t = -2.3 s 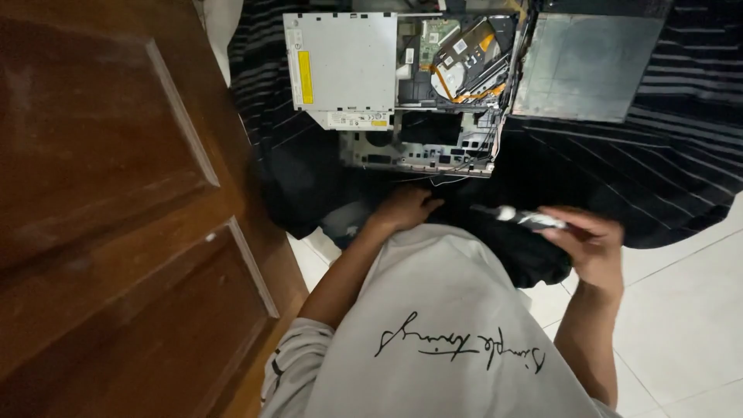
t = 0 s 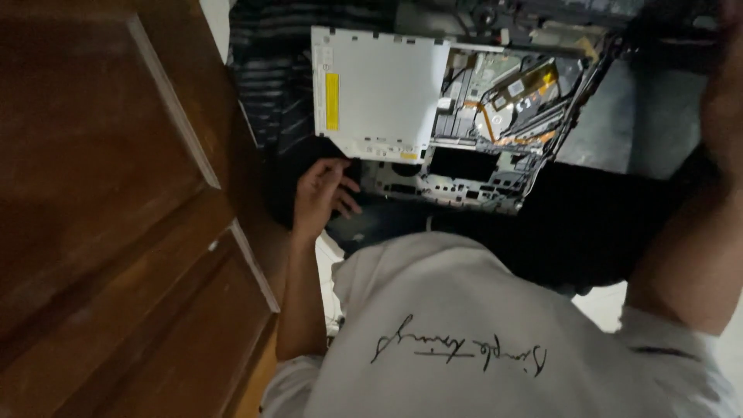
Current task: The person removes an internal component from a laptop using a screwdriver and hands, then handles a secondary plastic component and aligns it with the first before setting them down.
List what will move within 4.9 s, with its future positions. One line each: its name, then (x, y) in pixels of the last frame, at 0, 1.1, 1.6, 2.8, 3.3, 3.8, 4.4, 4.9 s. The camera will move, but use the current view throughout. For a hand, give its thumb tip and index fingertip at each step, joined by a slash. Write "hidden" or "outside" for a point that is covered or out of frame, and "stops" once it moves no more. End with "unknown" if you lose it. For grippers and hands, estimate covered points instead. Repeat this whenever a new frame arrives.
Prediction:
silver optical drive with sliding tray: (439, 98) (425, 93) (437, 101) (503, 159) (502, 166) (493, 172) (455, 230) (453, 231)
left hand: (340, 164)/(350, 166) (315, 119)/(313, 102) (310, 133)/(306, 106) (366, 173)/(362, 139) (378, 181)/(373, 148) (409, 186)/(407, 163) (424, 218)/(421, 227) (423, 210)/(427, 218)

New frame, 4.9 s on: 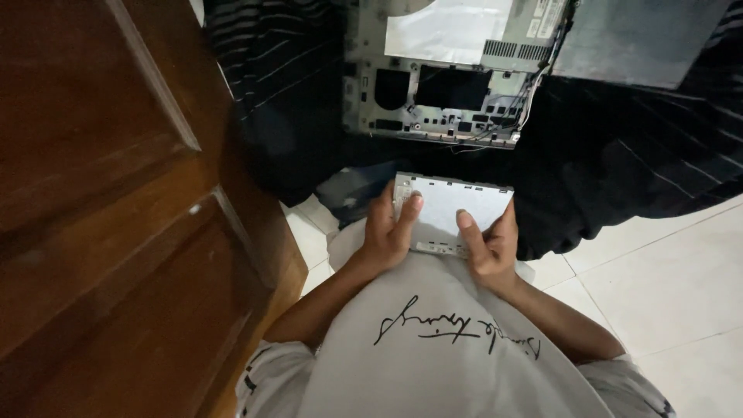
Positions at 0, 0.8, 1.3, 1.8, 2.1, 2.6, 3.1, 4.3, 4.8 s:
silver optical drive with sliding tray: (449, 215) (430, 203) (405, 176) (377, 109) (375, 116) (380, 85) stops
left hand: (418, 196)/(422, 205) (402, 196)/(403, 190) (348, 163)/(339, 147) (294, 116)/(282, 93) (298, 117)/(284, 98) (259, 82)/(253, 57) (234, 56)/(238, 49) (236, 63)/(243, 58) (227, 61)/(233, 54)
right hand: (461, 213)/(474, 199) (459, 213)/(469, 183) (492, 183)/(489, 153) (514, 132)/(528, 80) (686, 85)/(700, 52) (664, 120)/(684, 91) outside outside unknown

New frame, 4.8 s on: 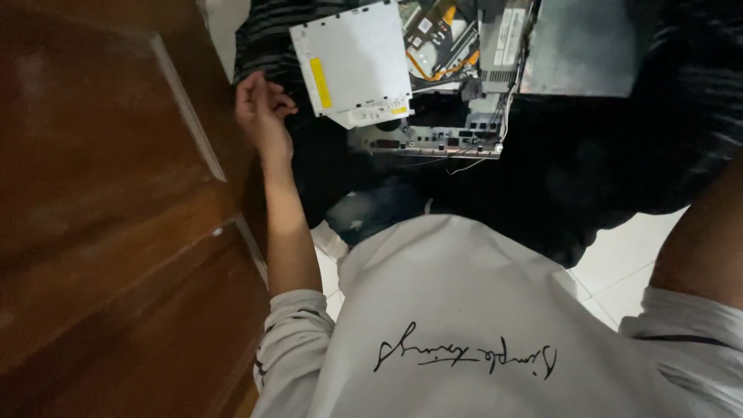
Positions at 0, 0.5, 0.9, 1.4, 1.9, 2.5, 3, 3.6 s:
black and white screwdriver: outside (611, 46) (608, 95) (628, 84) (585, 105) (583, 123) (605, 125) (582, 115)
left hand: (259, 78)/(264, 74) (257, 94)/(259, 89) (254, 101)/(258, 94) (258, 92)/(257, 89) (437, 112)/(438, 87) (531, 119)/(535, 110) (484, 106)/(498, 111) (484, 109)/(476, 118)

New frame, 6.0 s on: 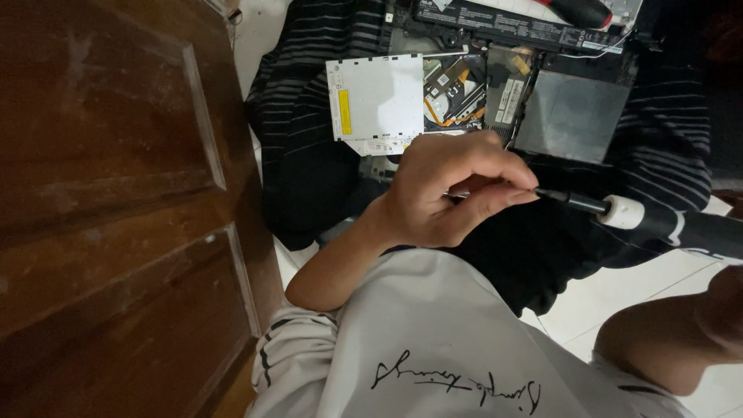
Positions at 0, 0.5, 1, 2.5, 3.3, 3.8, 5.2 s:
silver optical drive with sliding tray: (409, 100) (409, 100) (409, 100) (409, 100) (409, 100) (409, 100) (435, 89)
black and white screwdriver: hidden (635, 217) (616, 218) (532, 195) (533, 193) (586, 154) hidden
left hand: (528, 194)/(526, 187) (503, 202)/(504, 197) (483, 205)/(485, 197) (475, 176)/(467, 168) (473, 188)/(470, 169) (486, 111)/(480, 70) (504, 111)/(498, 92)

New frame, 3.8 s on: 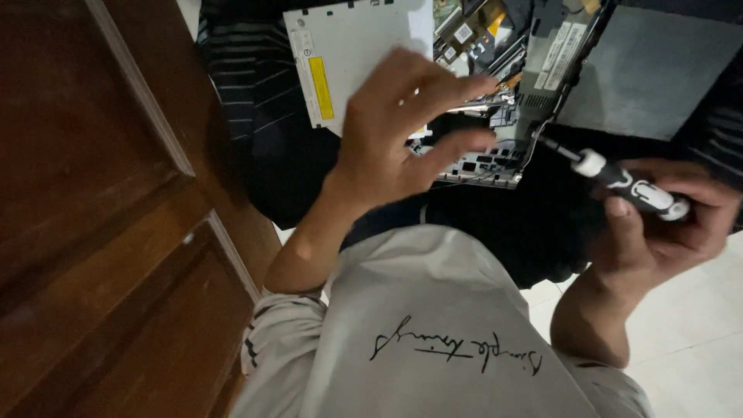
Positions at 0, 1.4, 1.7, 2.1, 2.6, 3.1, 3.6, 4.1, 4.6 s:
silver optical drive with sliding tray: (409, 56) (428, 68) (422, 71) (420, 77) (426, 73) (430, 71) (432, 73) (444, 64) (450, 61)
black and white screwdriver: (620, 181) hidden hidden (637, 182) (592, 143) (587, 142) (584, 140) (579, 123) (584, 120)
left hand: (491, 142)/(487, 87) (520, 97)/(514, 74) (525, 93)/(516, 78) (512, 103)/(508, 97) (506, 100)/(505, 102) (523, 97)/(509, 100) (508, 99)/(506, 101) (492, 126)/(526, 80) (495, 98)/(536, 73)

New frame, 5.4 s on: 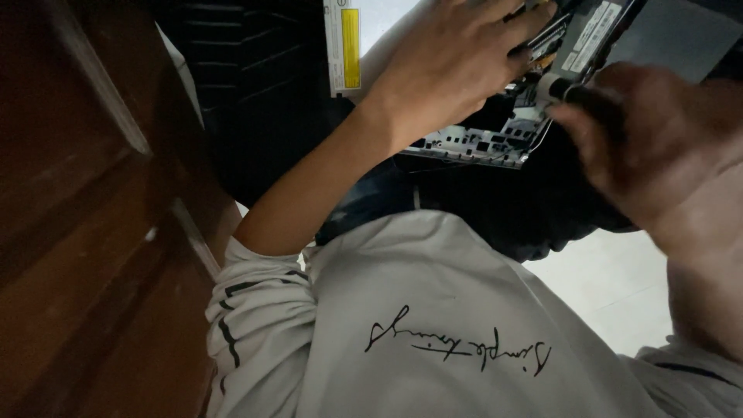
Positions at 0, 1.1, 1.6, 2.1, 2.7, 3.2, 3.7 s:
silver optical drive with sliding tray: (439, 28) (444, 22) (441, 30) (438, 30) (425, 99) (428, 100) (422, 97)
black and white screwdriver: (586, 101) (604, 91) (598, 95) (607, 142) (569, 198) (597, 201) (603, 188)
left hand: (490, 59)/(523, 51) (492, 53)/(523, 47) (495, 55)/(548, 38) (496, 89)/(540, 49) (493, 117)/(529, 98) (496, 115)/(530, 104) (490, 119)/(530, 101)
right hand: (548, 109)/(598, 91) (573, 100)/(630, 75) (569, 100)/(621, 62) (591, 145)/(630, 130) (559, 218)/(594, 193) (595, 208)/(613, 203) (599, 196)/(635, 184)

